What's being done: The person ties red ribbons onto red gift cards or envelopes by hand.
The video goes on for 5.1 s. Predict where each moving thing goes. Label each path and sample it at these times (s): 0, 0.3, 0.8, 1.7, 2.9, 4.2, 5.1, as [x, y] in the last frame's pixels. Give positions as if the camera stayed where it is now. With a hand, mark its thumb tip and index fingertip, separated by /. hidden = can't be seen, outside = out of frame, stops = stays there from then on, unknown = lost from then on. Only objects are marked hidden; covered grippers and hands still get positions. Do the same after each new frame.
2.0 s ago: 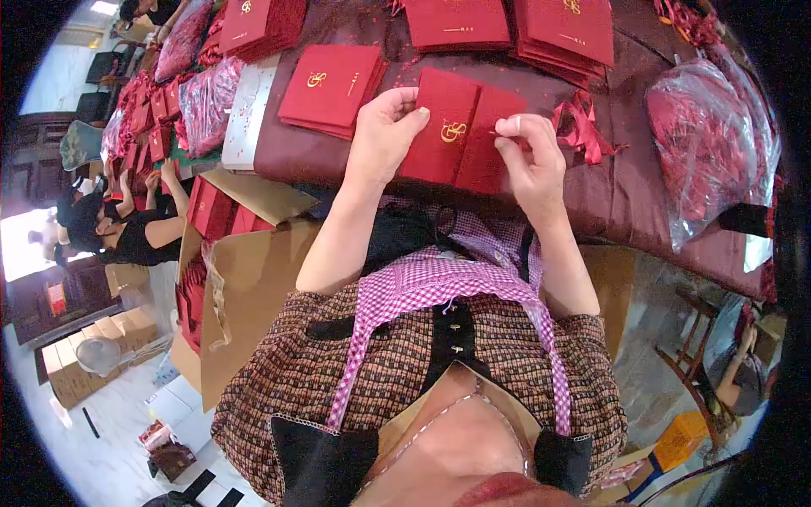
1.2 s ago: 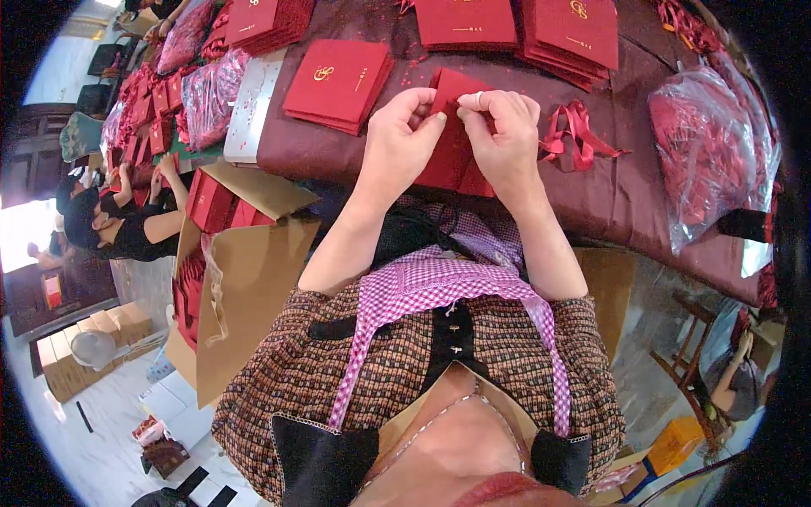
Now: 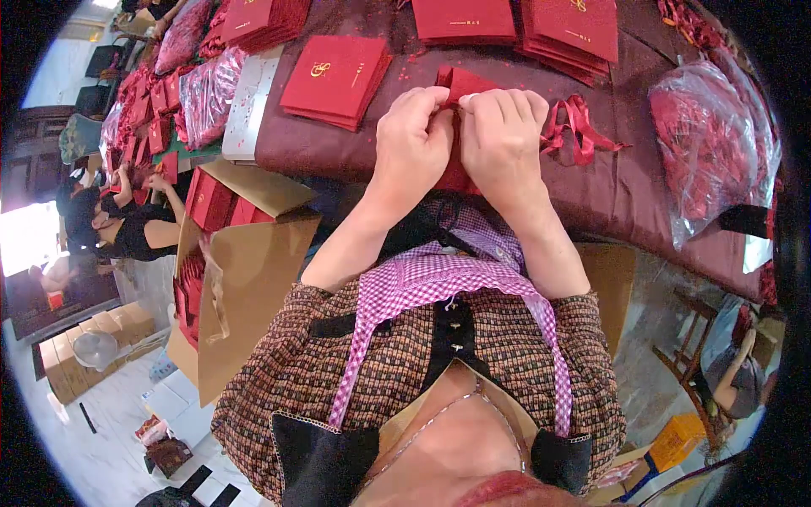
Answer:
red paper gift bag with gold logo: [456, 133] [466, 142] [477, 146] [474, 150] [478, 187] [485, 154] [478, 124]
red satin ribbon: [551, 137] [558, 133] [502, 130] [497, 134] [433, 76] [506, 138] [527, 104]
loose red satin ribbons: [582, 129] [582, 129] [582, 129] [582, 129] [582, 129] [622, 127] [628, 128]
left hand: [445, 112]/[447, 93] [445, 114]/[456, 94] [453, 100]/[458, 91] [395, 93]/[394, 78] [509, 96]/[523, 114] [450, 138]/[433, 124] [433, 104]/[425, 105]
right hand: [464, 108]/[471, 109] [475, 108]/[480, 107] [491, 91]/[495, 68] [492, 93]/[492, 82] [487, 127]/[502, 76] [636, 125]/[639, 117] [597, 141]/[585, 123]

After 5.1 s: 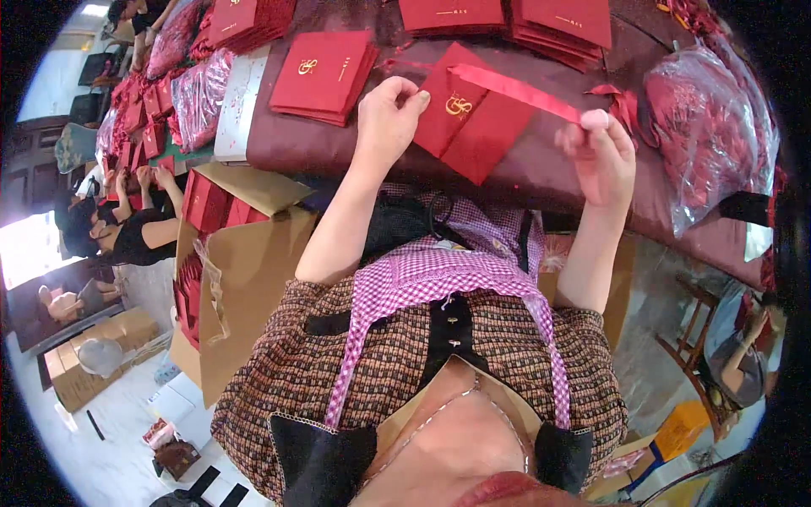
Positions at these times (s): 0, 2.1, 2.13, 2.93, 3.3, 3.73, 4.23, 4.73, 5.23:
red paper gift bag with gold logo: [469, 114] [476, 103] [476, 103] [482, 96] [488, 98] [483, 99] [479, 104] stops
red satin ribbon: [517, 91] [484, 80] [484, 80] [489, 82] [494, 90] [484, 85] [479, 91] stops
left hand: [422, 95]/[415, 96] [434, 111]/[439, 92] [435, 111]/[439, 93] [443, 118]/[446, 97] [438, 118]/[443, 102] [436, 118]/[438, 101] [433, 125]/[437, 104] [435, 130]/[440, 105] [439, 129]/[442, 106]
right hand: [590, 127]/[578, 109] [467, 122]/[468, 115] [465, 121]/[468, 115] [459, 119]/[464, 114] [458, 125]/[466, 124] [462, 130]/[467, 128] stops

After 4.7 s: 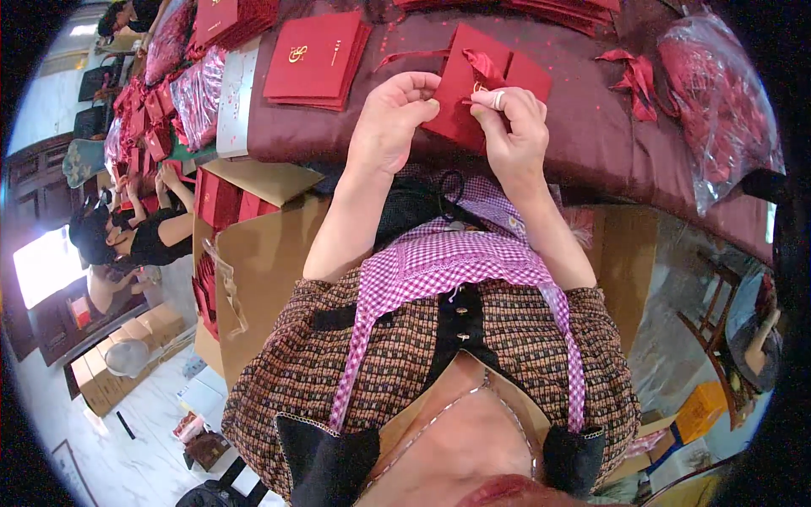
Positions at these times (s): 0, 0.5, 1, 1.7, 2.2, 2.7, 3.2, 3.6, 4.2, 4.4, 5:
red paper gift bag with gold logo: [483, 81] [487, 80] [491, 75] [492, 77] [488, 74] [494, 81] [491, 91] [500, 155] [482, 190] [467, 187] [479, 155]
red satin ribbon: [483, 66] [483, 65] [484, 62] [491, 67] [483, 64] [502, 70] [490, 76] [507, 165] [494, 202] [456, 133] [464, 112]
left hand: [437, 106]/[440, 80] [442, 106]/[442, 81] [446, 104]/[447, 85] [446, 105]/[450, 86] [441, 104]/[444, 84] [446, 106]/[456, 87] [454, 124]/[461, 114] [462, 137]/[471, 129] [457, 171]/[464, 168] [443, 145]/[448, 142] [447, 141]/[459, 124]
right hand: [474, 107]/[479, 101] [471, 107]/[474, 100] [466, 104]/[471, 99] [468, 107]/[475, 107] [462, 109]/[471, 106] [475, 112]/[479, 109] [482, 124]/[482, 115] [495, 120]/[488, 115] [499, 172]/[492, 166] [496, 185]/[488, 184] [501, 119]/[486, 108]

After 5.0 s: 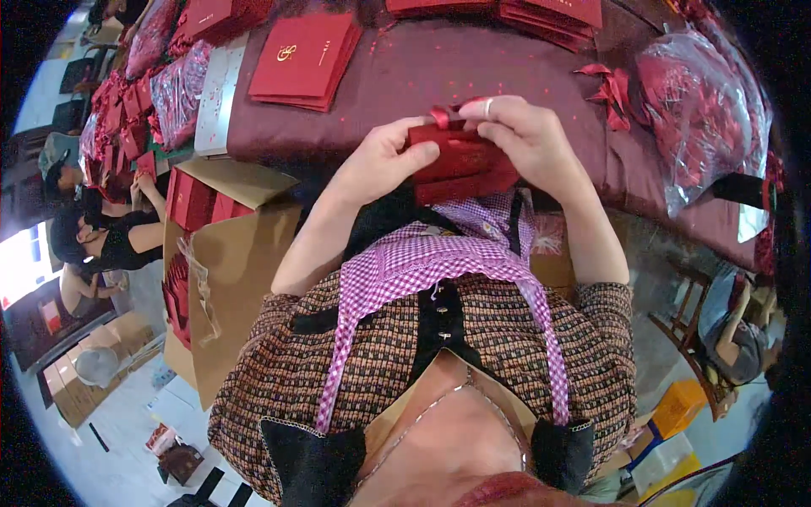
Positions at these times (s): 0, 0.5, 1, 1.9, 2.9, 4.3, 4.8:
red paper gift bag with gold logo: [463, 158] [462, 153] [456, 88] [451, 107] [442, 116] [462, 128] [467, 141]
red satin ribbon: [450, 117] [450, 100] [469, 73] [390, 57] [404, 57] [415, 63] [437, 66]
red satin ribbon: hidden hidden [621, 90] [594, 76] [573, 90] [582, 106] [601, 124]
left hand: [431, 144]/[443, 128] [412, 110]/[416, 89] [398, 74]/[397, 63] [411, 77]/[406, 64] [429, 88]/[424, 69] [443, 91]/[445, 77] [448, 100]/[451, 94]
right hand: [485, 124]/[472, 113] [522, 86]/[509, 71] [493, 131]/[489, 87] [589, 93]/[589, 89] [456, 89]/[462, 83] [472, 96]/[479, 90] [478, 95]/[475, 90]

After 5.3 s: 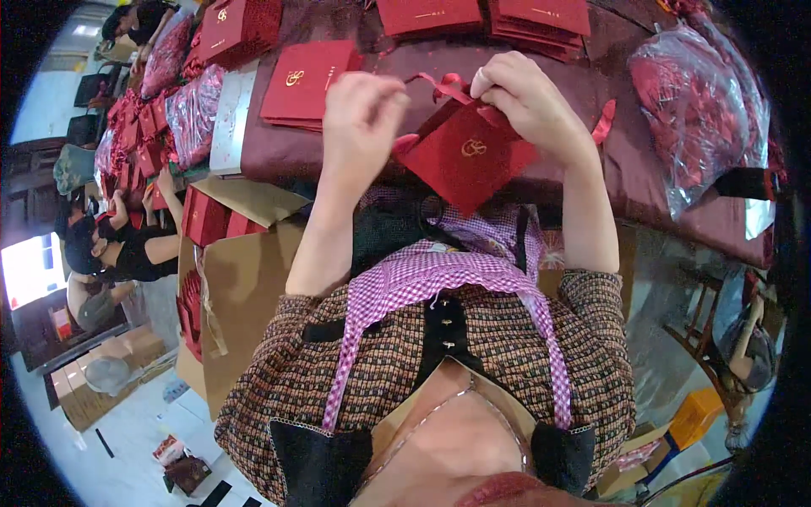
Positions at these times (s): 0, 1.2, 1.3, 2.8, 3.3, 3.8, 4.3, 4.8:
red paper gift bag with gold logo: [469, 152] [444, 125] [445, 121] [471, 104] [470, 101] [474, 97] [481, 94] [475, 111]
red satin ribbon: [446, 87] [388, 78] [391, 76] [423, 75] [425, 75] [428, 77] [437, 71] [434, 79]
red satin ribbon: [494, 117] [481, 90] [486, 85] [474, 84] [474, 85] [477, 88] [488, 84] [488, 88]
left hand: [402, 104]/[397, 91] [393, 116]/[383, 111] [397, 113]/[387, 110] [428, 131]/[433, 107] [430, 131]/[436, 109] [432, 131]/[437, 113] [440, 129]/[448, 111] [441, 128]/[448, 118]
right hand: [488, 95]/[484, 95] [564, 112]/[561, 103] [569, 112]/[564, 102] [458, 130]/[459, 123] [458, 130]/[461, 123] [460, 132]/[463, 128] [464, 129]/[465, 125] [464, 137]/[472, 131]

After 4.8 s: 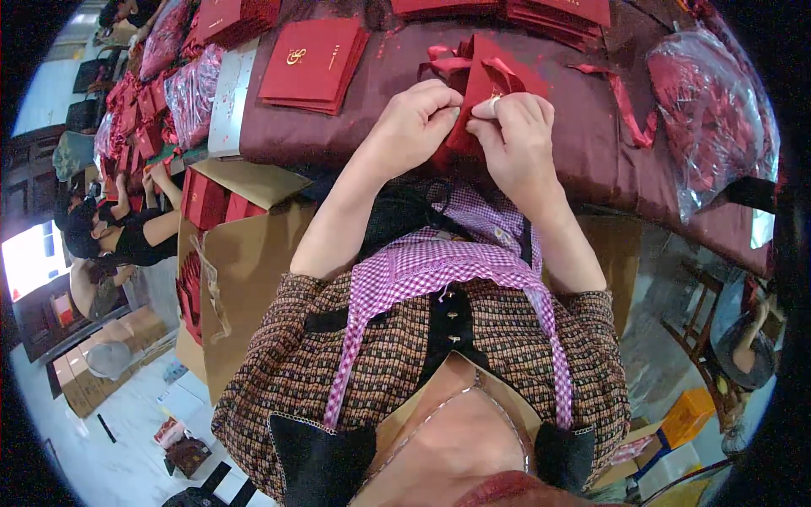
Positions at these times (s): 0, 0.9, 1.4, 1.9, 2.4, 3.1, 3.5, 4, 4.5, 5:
red paper gift bag with gold logo: [488, 96] [490, 158] [512, 159] [472, 133] [467, 201] outside outside outside outside outside
red satin ribbon: [446, 61] [489, 76] [470, 89] [435, 61] [449, 114] hidden hidden hidden hidden hidden
red satin ribbon: [503, 74] [510, 102] [513, 117] [467, 80] [442, 146] outside outside outside outside outside
stack of flat red gift bags: [312, 63] [312, 63] [312, 63] [312, 63] [312, 63] [312, 63] [312, 63] [312, 63] [320, 62] [336, 45]
left hand: [451, 112]/[459, 102] [450, 117]/[457, 110] [403, 79]/[406, 80] [436, 86]/[441, 75] [444, 95]/[455, 81] outside outside outside [300, 42]/[290, 57] [316, 53]/[310, 48]
right hand: [476, 123]/[484, 117] [505, 134]/[504, 134] [520, 104]/[519, 106] [503, 188]/[479, 113] [551, 217]/[491, 190] outside [450, 25]/outside [452, 13]/outside [374, 47]/[375, 52] [397, 53]/[394, 15]

